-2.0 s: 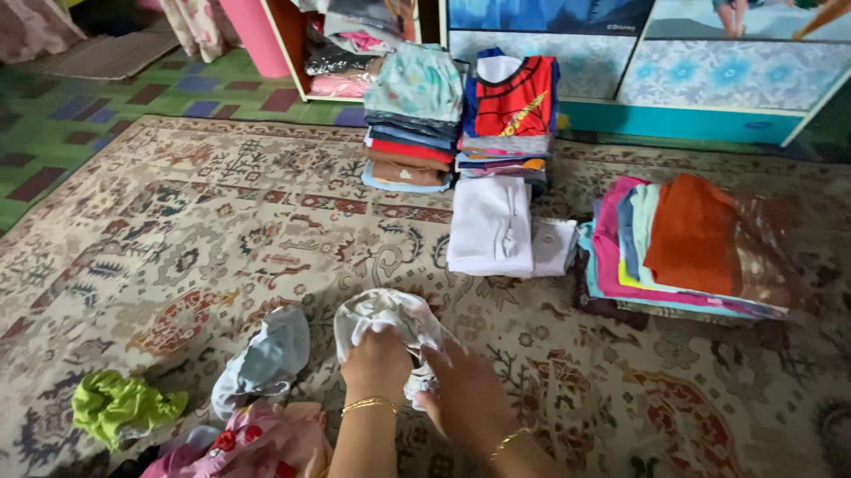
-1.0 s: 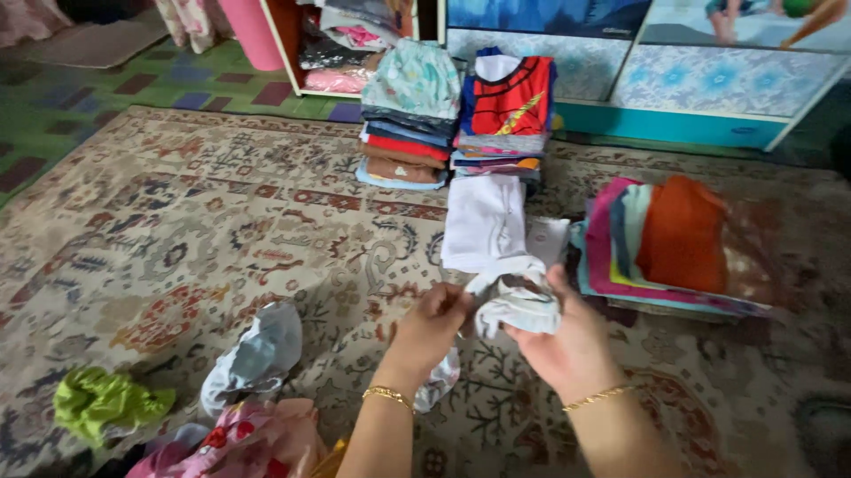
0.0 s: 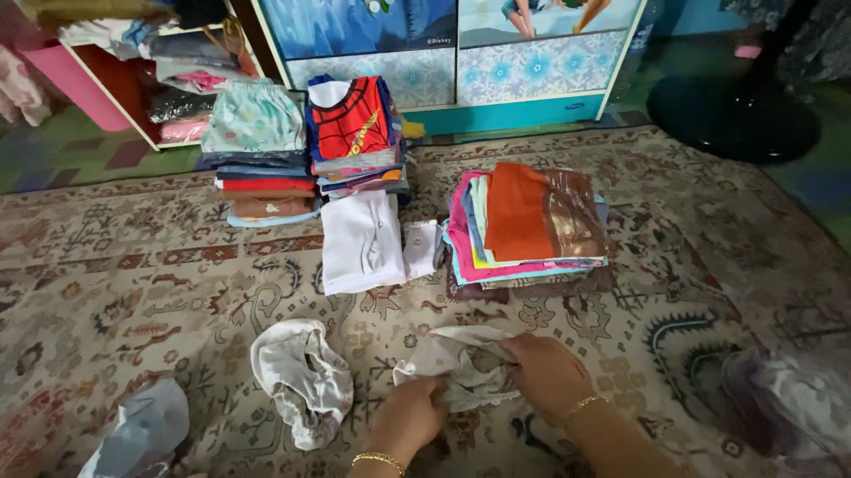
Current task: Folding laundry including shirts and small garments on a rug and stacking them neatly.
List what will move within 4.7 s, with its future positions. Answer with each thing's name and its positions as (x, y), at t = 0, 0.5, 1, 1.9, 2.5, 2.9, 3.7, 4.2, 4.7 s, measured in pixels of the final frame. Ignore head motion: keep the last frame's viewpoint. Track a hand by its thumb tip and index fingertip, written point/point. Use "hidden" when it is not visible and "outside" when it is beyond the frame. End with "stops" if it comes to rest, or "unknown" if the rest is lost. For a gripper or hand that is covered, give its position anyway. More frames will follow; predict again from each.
small white printed underwear: (461, 365) (458, 370) (483, 372) (521, 377) (510, 348) (490, 340) (509, 367) (483, 374) (452, 363)
left hand: (442, 404)/(439, 390) (446, 377)/(442, 377) (452, 365)/(469, 368) (414, 336)/(432, 367) (494, 406)/(469, 425) (465, 369)/(467, 355) (447, 393)/(460, 374) (412, 369)/(413, 356) (377, 342)/(379, 350)
right hand: (509, 367)/(505, 346) (489, 364)/(486, 356) (501, 330)/(487, 323) (554, 301)/(524, 322) (560, 291)/(522, 312) (546, 293)/(510, 300) (514, 306)/(518, 342) (524, 327)/(539, 340) (517, 326)/(535, 333)

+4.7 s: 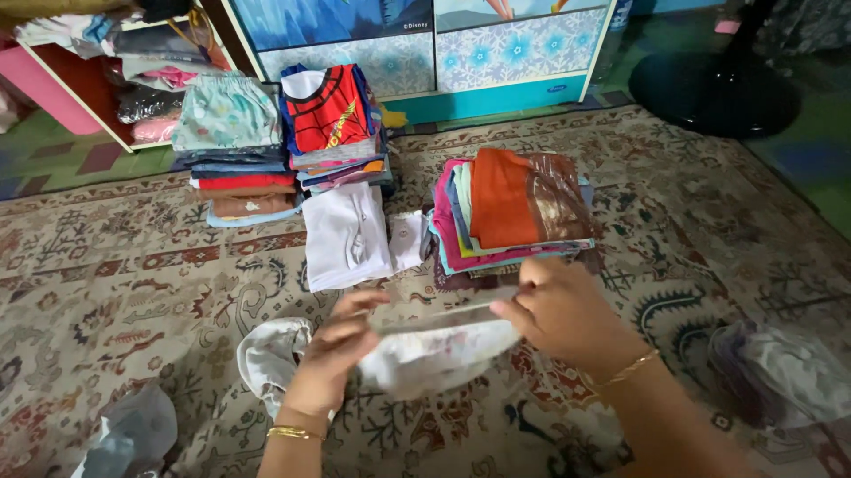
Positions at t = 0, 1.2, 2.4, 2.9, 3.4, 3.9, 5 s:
small white printed underwear: (436, 355) (450, 358) (461, 372) (449, 372) (443, 376) (460, 372) (477, 355)
left hand: (358, 337)/(361, 346) (396, 371)/(385, 354) (452, 417)/(465, 375) (420, 365)/(420, 343) (393, 371)/(377, 356) (404, 367)/(395, 381) (486, 384)/(474, 339)
right hand: (500, 313)/(519, 319) (503, 364)/(507, 330) (459, 330)/(456, 313) (453, 323)/(448, 317) (456, 406)/(455, 381) (423, 373)/(438, 356) (479, 358)/(487, 329)

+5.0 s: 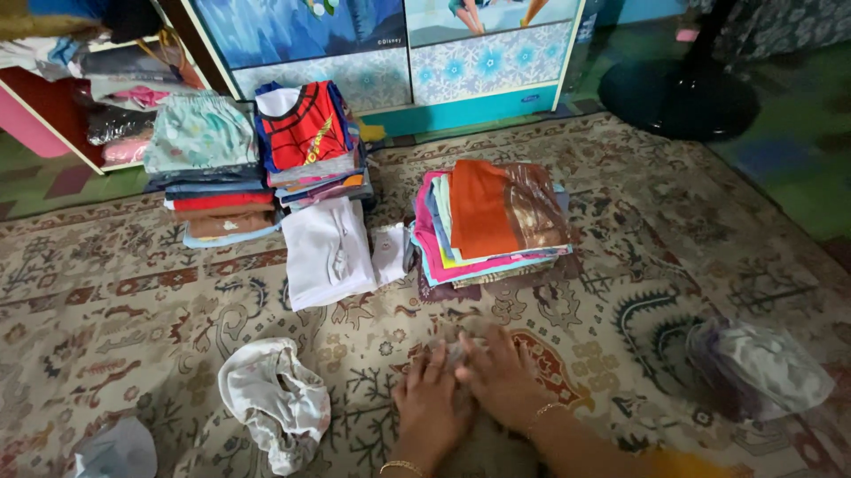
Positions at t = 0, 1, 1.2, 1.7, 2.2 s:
small white printed underwear: (460, 361) (444, 361) (436, 345) (450, 320) (693, 288)
left hand: (470, 390)/(456, 346) (432, 346)/(429, 346) (405, 333)/(411, 325) (408, 318)/(415, 310) (640, 275)/(615, 239)
right hand: (462, 364)/(469, 335) (473, 317)/(472, 305) (481, 308)/(446, 334) (480, 314)/(475, 303) (745, 306)/(766, 281)

